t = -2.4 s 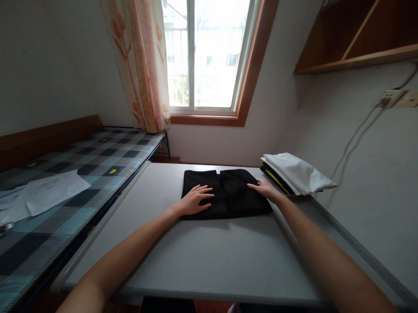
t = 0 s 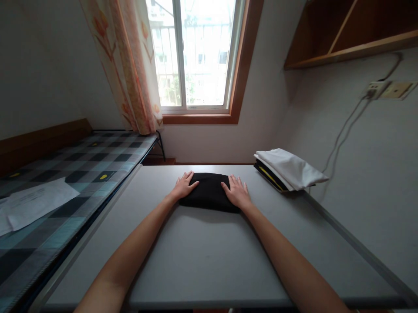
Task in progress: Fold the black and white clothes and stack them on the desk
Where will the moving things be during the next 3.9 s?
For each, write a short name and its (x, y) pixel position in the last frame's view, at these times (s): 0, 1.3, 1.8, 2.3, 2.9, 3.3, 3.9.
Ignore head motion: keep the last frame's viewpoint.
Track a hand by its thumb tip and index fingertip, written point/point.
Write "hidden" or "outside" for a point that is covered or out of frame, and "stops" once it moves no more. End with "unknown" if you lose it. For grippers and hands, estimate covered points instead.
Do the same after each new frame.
black T-shirt with pink lettering: (209, 192) (225, 185) (295, 128) (293, 144) (290, 160) (289, 164) (289, 164)
left hand: (200, 182)/(196, 173) (231, 211)/(234, 202) (227, 206)/(229, 200) (227, 207)/(229, 201) (227, 208)/(228, 202) (217, 202)/(217, 190) (209, 200)/(204, 184)
right hand: (222, 183)/(228, 176) (239, 181)/(237, 170) (307, 136)/(315, 129) unknown

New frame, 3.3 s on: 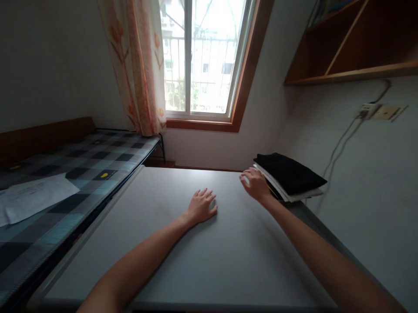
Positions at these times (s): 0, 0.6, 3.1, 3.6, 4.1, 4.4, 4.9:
left hand: (217, 208)/(217, 196) (209, 205)/(204, 189) unknown
right hand: (242, 177)/(241, 176) (218, 197)/(221, 187) (166, 216)/(162, 200) (80, 284)/(75, 273) outside outside outside

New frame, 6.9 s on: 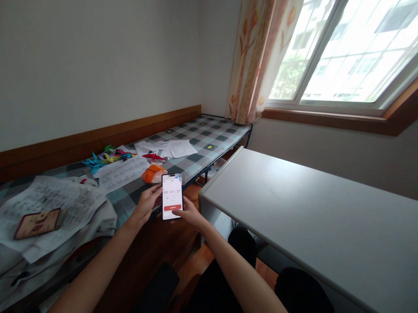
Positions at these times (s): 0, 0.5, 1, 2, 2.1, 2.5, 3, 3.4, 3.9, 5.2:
left hand: (166, 189)/(166, 184) (168, 189)/(169, 184) (170, 188)/(170, 184) (169, 188)/(169, 184) (169, 188)/(170, 184) (170, 189)/(170, 185) (170, 189)/(170, 186) (170, 190)/(171, 186) (177, 194)/(174, 187) (205, 158)/(199, 150)
right hand: (171, 213)/(174, 202) (173, 211)/(175, 201) (173, 210)/(175, 200) (181, 196)/(174, 199) (186, 193)/(174, 199) (185, 194)/(175, 199) (185, 195)/(174, 200) (187, 196)/(175, 201) (187, 196)/(175, 201) (383, 230)/(367, 224)

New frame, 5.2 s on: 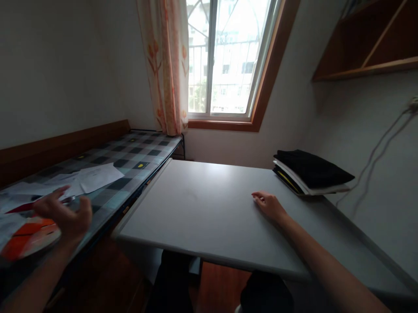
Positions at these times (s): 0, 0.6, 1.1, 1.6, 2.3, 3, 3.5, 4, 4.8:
black T-shirt with pink lettering: (312, 168) (312, 168) (312, 168) (276, 172) (226, 177) (221, 179) (232, 184) (231, 182) (221, 181)
left hand: (106, 189)/(96, 181) (209, 192)/(213, 191) (210, 195)/(214, 193) (210, 195)/(213, 193) (208, 188)/(211, 186) (209, 190)/(210, 189) (213, 199)/(218, 187) (203, 191)/(209, 191) (180, 173)/(178, 171)
right hand: (255, 197)/(250, 197) (252, 200)/(249, 194) (278, 170)/(280, 164) unknown

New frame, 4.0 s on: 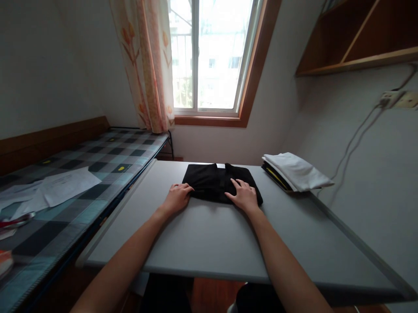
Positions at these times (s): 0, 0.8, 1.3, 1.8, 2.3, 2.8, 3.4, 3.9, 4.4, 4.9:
black T-shirt with pink lettering: (220, 183) (209, 184) (219, 188) (213, 210) (204, 220) (205, 224) (221, 221) (219, 226) (227, 188) (220, 204)
left hand: (190, 195)/(197, 194) (164, 177)/(162, 174) (204, 202)/(209, 198) (176, 189)/(182, 192) (194, 200)/(204, 197) (189, 195)/(186, 194) (160, 179)/(162, 175) (195, 207)/(194, 202) (160, 171)/(160, 180) (213, 194)/(209, 178)
right hand: (228, 191)/(231, 179) (258, 183)/(262, 169) (238, 187)/(237, 178) (220, 184)/(219, 188) (240, 191)/(237, 188) (212, 189)/(211, 183) (277, 188)/(272, 184) (230, 197)/(228, 192) unknown

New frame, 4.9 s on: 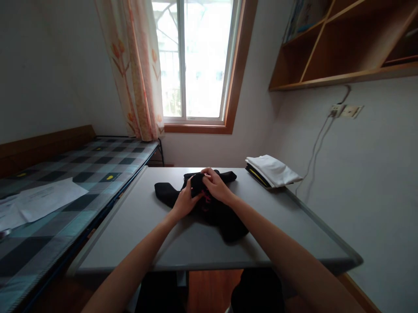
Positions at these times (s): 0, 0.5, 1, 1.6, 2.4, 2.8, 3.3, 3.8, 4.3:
black T-shirt with pink lettering: (209, 202) (195, 176) (193, 181) (141, 190) (145, 191) stops
white garment: (273, 170) (273, 170) (273, 170) (273, 170) (273, 170) (273, 170) (275, 164) (207, 174) (199, 182)
left hand: (203, 193)/(198, 179) (190, 154)/(191, 156) (206, 187)/(200, 174) (162, 188)/(155, 185) (172, 184)/(167, 178) (172, 184)/(168, 177) (172, 185)/(168, 177) (170, 184)/(168, 180) (178, 182)/(180, 178)
right hand: (202, 176)/(201, 174) (204, 187)/(204, 175) unknown

